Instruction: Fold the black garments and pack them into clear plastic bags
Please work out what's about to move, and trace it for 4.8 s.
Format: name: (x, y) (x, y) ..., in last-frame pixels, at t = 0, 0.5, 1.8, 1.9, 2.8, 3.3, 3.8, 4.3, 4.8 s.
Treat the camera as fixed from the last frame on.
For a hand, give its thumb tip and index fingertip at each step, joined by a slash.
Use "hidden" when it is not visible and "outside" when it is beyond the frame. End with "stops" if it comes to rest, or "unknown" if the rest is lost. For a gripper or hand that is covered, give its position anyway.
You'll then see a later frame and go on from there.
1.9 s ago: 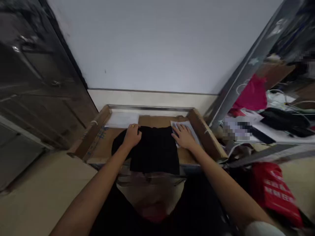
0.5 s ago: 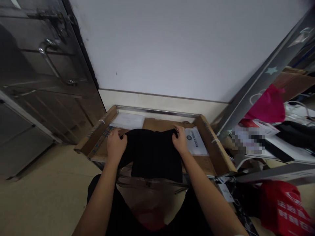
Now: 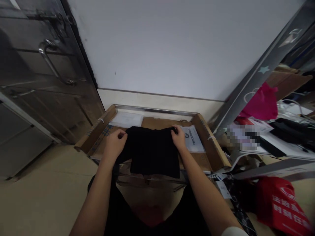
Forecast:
black sock: (149, 137) (161, 139) (158, 141) (158, 142) (154, 141) (154, 141) (152, 140) (161, 139) (160, 141)
left hand: (126, 134)/(127, 137) (159, 137)/(159, 138) (143, 148)/(146, 148) (141, 154)/(146, 154) (151, 147)/(147, 135) (150, 148)/(148, 138) (135, 142)/(141, 129) (154, 138)/(155, 133) (154, 137)/(150, 137)
right hand: (173, 130)/(171, 126) (172, 131)/(171, 127) (184, 143)/(182, 144) (184, 149)/(182, 151) (157, 153)/(164, 136) unknown

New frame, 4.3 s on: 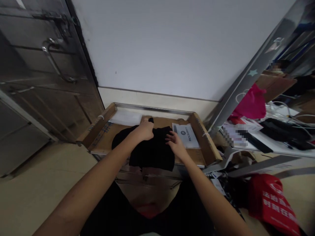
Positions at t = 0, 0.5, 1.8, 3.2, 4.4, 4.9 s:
black sock: (159, 136) (157, 137) (162, 136) (169, 139) (167, 142) (169, 135)
clear plastic bag with logo: (127, 117) (127, 117) (127, 118) (152, 128) (163, 131) (163, 128)
left hand: (152, 134)/(153, 130) (152, 133)/(148, 133) (119, 122)/(121, 120) (157, 133)/(158, 134) (162, 136)/(160, 137) (165, 136)/(164, 138)
right hand: (168, 142)/(169, 131) (167, 138)/(166, 134) (168, 138)/(165, 135) (170, 139)/(173, 135) (167, 138)/(166, 134) (162, 133)/(162, 128)

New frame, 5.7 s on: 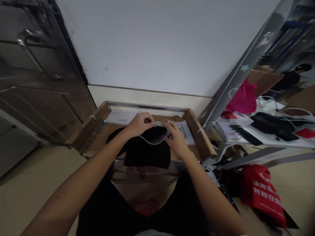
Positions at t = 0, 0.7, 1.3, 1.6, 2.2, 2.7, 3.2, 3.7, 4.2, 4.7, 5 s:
clear plastic bag with logo: (155, 132) (154, 134) (156, 134) (154, 127) (153, 127) (151, 126) (151, 126) (148, 131) (145, 132) (145, 131) (149, 131)
left hand: (155, 122)/(153, 124) (152, 134)/(151, 129) (155, 134)/(151, 128) (147, 127)/(143, 122) (144, 133)/(146, 132) (141, 131)/(144, 134) (137, 127)/(139, 129) (128, 126)/(131, 130) (140, 132)/(145, 129) (137, 133)/(142, 128) (152, 126)/(154, 123)
right hand: (165, 136)/(161, 122) (162, 136)/(157, 133) (166, 135)/(163, 138) (169, 131)/(166, 133) (152, 137)/(149, 133) (149, 133)/(146, 134) (169, 135)/(166, 135) (165, 140)/(163, 142) (148, 131)/(149, 124) (150, 132)/(151, 125) (161, 131)/(159, 120)

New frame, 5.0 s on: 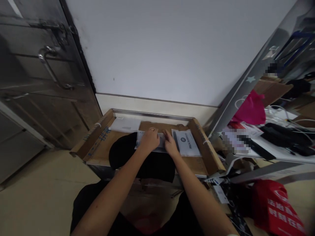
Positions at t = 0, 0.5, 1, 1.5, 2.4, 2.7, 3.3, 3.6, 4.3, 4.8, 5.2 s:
clear plastic bag with logo: (153, 141) (151, 141) (153, 141) (152, 141) (151, 143) (176, 131) (186, 141) stops
black sock: hidden hidden hidden hidden hidden (149, 144) (149, 143) (145, 143) (143, 142) (140, 143) (151, 143)
left hand: (156, 135)/(158, 132) (158, 140)/(160, 134) (151, 140)/(153, 134) (141, 138)/(144, 131) (135, 134)/(138, 134) (132, 133)/(136, 132) (133, 135)/(137, 134) (133, 135)/(136, 135) (125, 135)/(127, 132) (117, 139)/(117, 141) (148, 133)/(145, 135)
right hand: (165, 141)/(163, 130) (160, 141)/(158, 134) (162, 142)/(159, 135) (162, 141)/(159, 134) (162, 142)/(159, 136) (182, 140)/(184, 134) (189, 154)/(198, 149) (158, 142)/(155, 136) (162, 138)/(162, 131) (165, 138)/(160, 133) (166, 137)/(161, 132)

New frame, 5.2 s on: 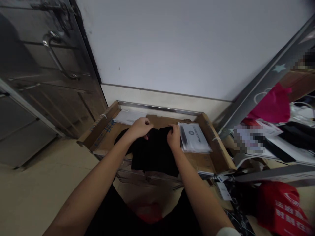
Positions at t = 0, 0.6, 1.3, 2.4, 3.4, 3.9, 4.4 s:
black sock: (157, 137) (156, 137) (153, 137) (152, 139) (151, 138) (164, 139) (159, 139)
left hand: (154, 127)/(151, 129) (148, 129)/(144, 129) (134, 128)/(133, 126) (147, 139)/(146, 131) (135, 136)/(138, 129) (158, 137)/(161, 132) (152, 136)/(151, 135)
right hand: (172, 132)/(168, 126) (172, 130)/(170, 126) (178, 132)/(175, 132) (155, 145)/(161, 134) (158, 148)/(165, 132) (169, 145)/(169, 131) (169, 145)/(168, 132)

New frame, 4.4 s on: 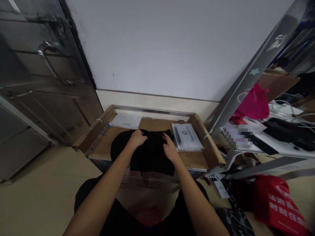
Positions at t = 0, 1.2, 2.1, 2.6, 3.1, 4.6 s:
black sock: (155, 140) (162, 139) (160, 143) (160, 141) (160, 141) (166, 132)
clear plastic bag with logo: (126, 121) (126, 122) (130, 121) (143, 119) (145, 127) (162, 128)
left hand: (147, 137)/(146, 136) (121, 127)/(124, 124) (129, 124)/(130, 123) (143, 124)/(147, 121) (149, 132)/(151, 130) (161, 135)/(161, 133)
right hand: (164, 145)/(162, 133) (166, 142)/(167, 140) (161, 141)/(162, 140) (163, 145)/(164, 141) (160, 143)/(162, 138) (161, 134)/(162, 128)

